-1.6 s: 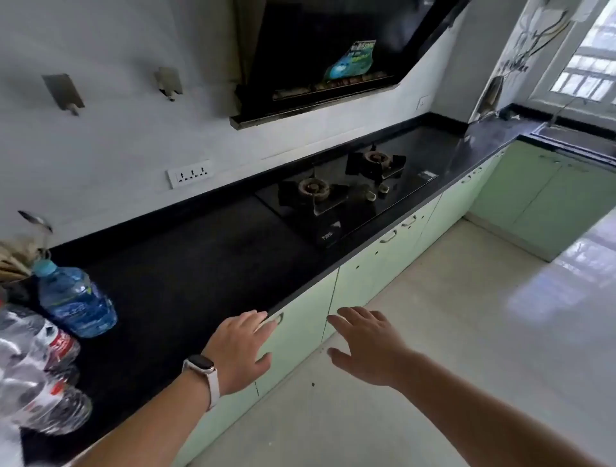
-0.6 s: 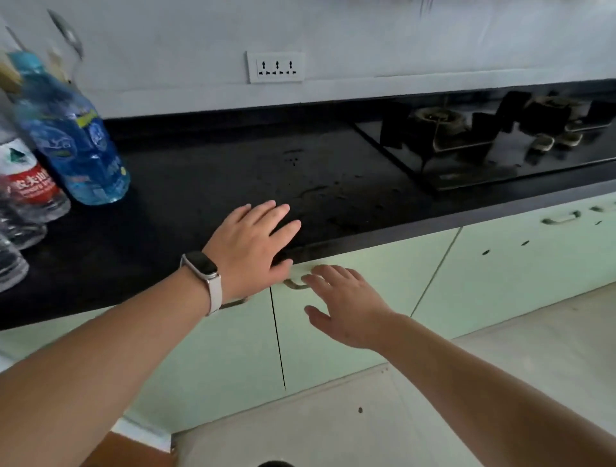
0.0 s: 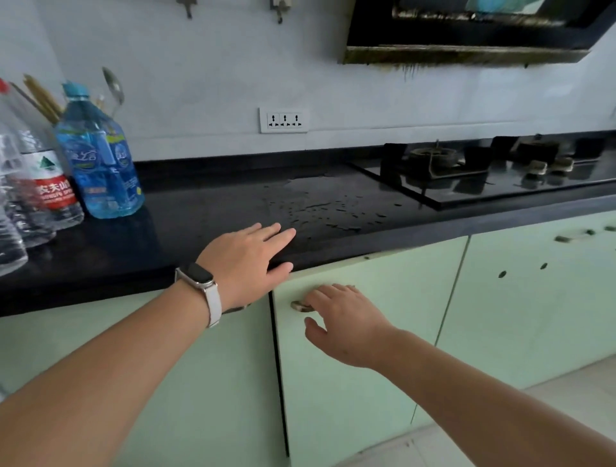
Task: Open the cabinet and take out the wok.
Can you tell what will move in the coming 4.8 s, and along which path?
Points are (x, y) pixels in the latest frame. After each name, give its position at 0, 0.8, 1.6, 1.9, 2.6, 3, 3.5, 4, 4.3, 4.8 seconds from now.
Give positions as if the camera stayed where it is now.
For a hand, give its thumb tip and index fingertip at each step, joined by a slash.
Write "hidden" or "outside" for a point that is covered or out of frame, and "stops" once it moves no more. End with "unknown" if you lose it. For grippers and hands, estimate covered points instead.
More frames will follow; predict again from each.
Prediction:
light green cabinet door: (366, 342) (381, 363) (469, 394) (524, 428) (554, 410) (545, 413) (539, 386) stops
left hand: (291, 259)/(296, 222) (284, 272)/(281, 240) (502, 410)/(499, 332) outside/(587, 348) outside outside (390, 300)/(406, 264) (332, 259)/(371, 233) (335, 254)/(375, 232) (333, 258)/(370, 233)
right hand: (304, 316)/(306, 306) (350, 363)/(363, 366) outside/(534, 399) outside outside outside (490, 374)/(485, 339) (348, 329)/(354, 305) (316, 308)/(326, 284) (379, 344)/(373, 322)

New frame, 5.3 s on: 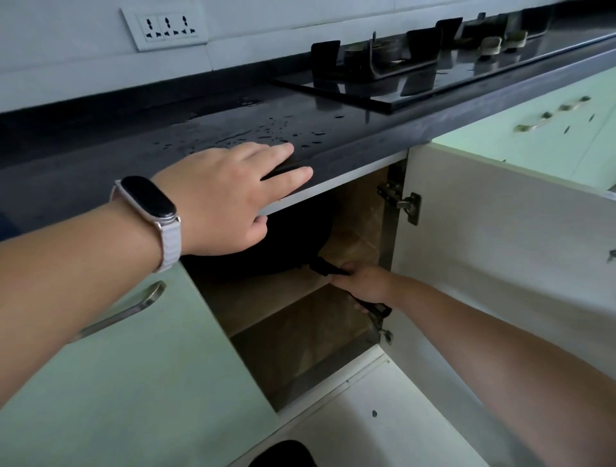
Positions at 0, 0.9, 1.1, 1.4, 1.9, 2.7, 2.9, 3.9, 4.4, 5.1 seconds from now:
black wok with long handle: (269, 239) (275, 247) (282, 260) (293, 276) (275, 267) (295, 272) (302, 278) (435, 260) hidden hidden
left hand: (259, 210)/(298, 166) (258, 205)/(302, 160) (255, 209)/(295, 164) (288, 234)/(319, 190) (327, 325)/(314, 322) (347, 326)/(351, 316) (357, 334)/(358, 323) outside/(531, 442) unknown
right hand: (329, 277)/(332, 278) (314, 335)/(307, 321) (317, 350)/(315, 340) (319, 345)/(317, 335) (333, 340)/(331, 330) (349, 367)/(345, 365) (357, 380)/(355, 377) outside unknown

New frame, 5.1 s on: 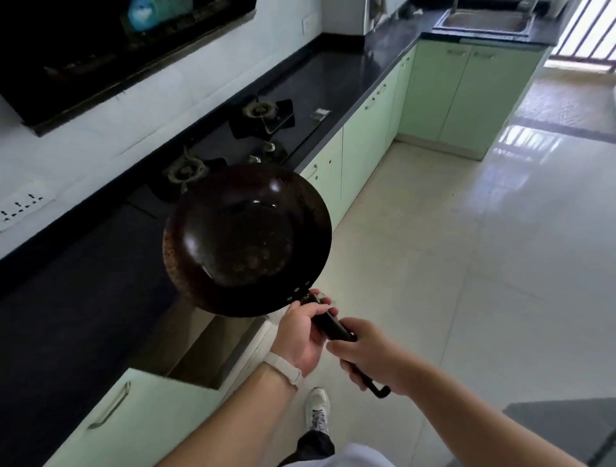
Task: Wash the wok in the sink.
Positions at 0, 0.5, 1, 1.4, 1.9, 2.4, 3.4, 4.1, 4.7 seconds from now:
black wok with long handle: (247, 241) (318, 154) (418, 88) (494, 34) (504, 29) outside outside outside outside
left hand: (327, 309)/(321, 294) (371, 226)/(371, 214) (462, 169)/(462, 155) (531, 125)/(533, 113) (534, 96)/(537, 88) (523, 51)/(525, 46) (542, 11)/(543, 9) (514, 1)/outside outside
right hand: (331, 347)/(331, 347) (366, 252)/(366, 253) (457, 189)/(456, 190) (527, 149)/(529, 147) (531, 115)/(528, 114) (520, 66)/(517, 69) (544, 23)/(540, 27) (515, 3)/(513, 5) (514, 2)/(509, 4)

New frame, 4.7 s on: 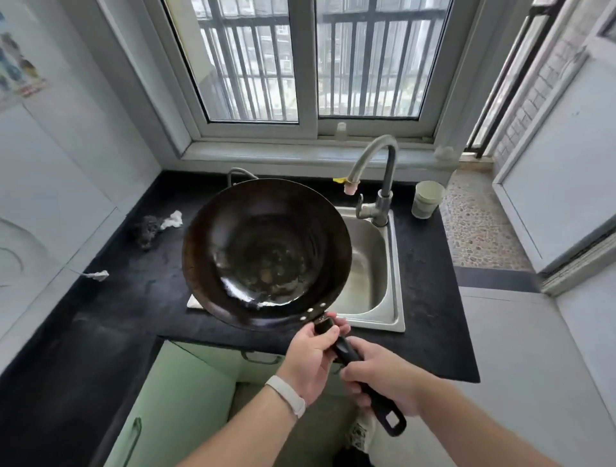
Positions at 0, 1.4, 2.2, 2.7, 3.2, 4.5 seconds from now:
black wok with long handle: (267, 254) (282, 224) (296, 217) (297, 219) stops
left hand: (336, 331)/(340, 319) (304, 282)/(311, 276) (357, 203)/(356, 199) (361, 200)/(360, 199) (360, 202)/(356, 208) (358, 201)/(359, 201)
right hand: (342, 378)/(331, 360) (314, 305)/(315, 299) (342, 293)/(345, 288) (341, 286)/(347, 289) stops

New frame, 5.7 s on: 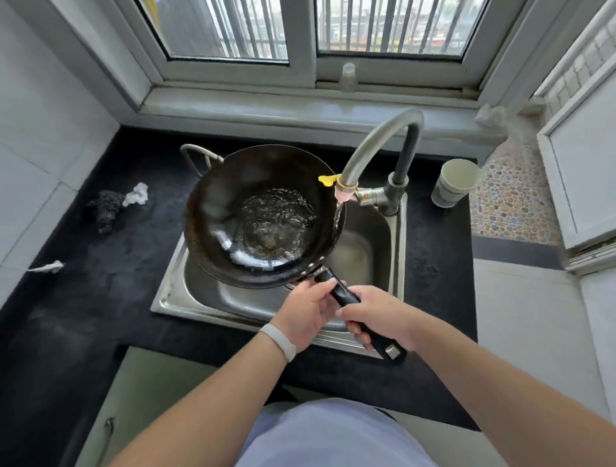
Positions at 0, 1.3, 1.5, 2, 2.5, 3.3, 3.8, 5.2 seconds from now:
black wok with long handle: (265, 217) (254, 223) (259, 232) (269, 240) (272, 246) (314, 263) (298, 272) (283, 196)
left hand: (334, 282)/(339, 279) (333, 305)/(330, 299) (339, 308)/(335, 304) (352, 311)/(345, 313) (349, 305)/(342, 311) (383, 331)/(382, 331) (377, 335)/(377, 331) (373, 271)/(373, 261)
right hand: (338, 316)/(338, 312) (321, 337)/(322, 338) (332, 338)/(327, 337) (344, 345)/(349, 350) (350, 346)/(356, 346) (384, 367)/(386, 367) (382, 369)/(378, 364) (377, 296)/(377, 265)

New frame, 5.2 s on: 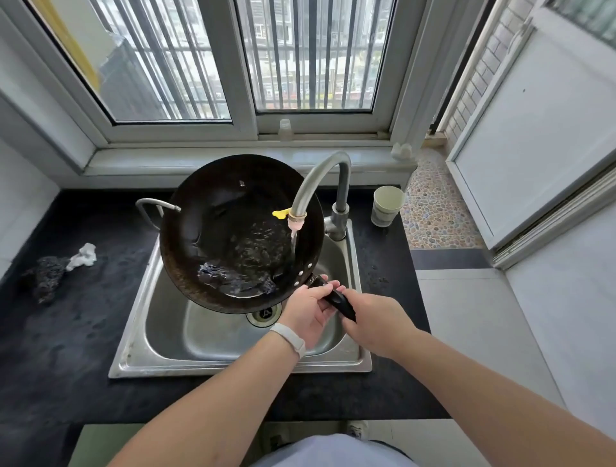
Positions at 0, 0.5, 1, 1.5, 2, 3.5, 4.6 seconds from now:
black wok with long handle: (242, 234) (242, 225) (248, 239) (263, 283) (275, 299) (257, 274) (246, 265)
left hand: (332, 288)/(331, 280) (338, 274)/(337, 268) (342, 283)/(344, 277) (350, 310)/(359, 312) (353, 317)/(361, 321) (333, 340)/(327, 330) (326, 318)/(321, 315)
right hand: (339, 310)/(335, 283) (354, 310)/(349, 281) (361, 316)/(359, 289) (362, 325)/(350, 297) (363, 338)/(367, 336) (339, 362)/(324, 352) (334, 338)/(340, 346)

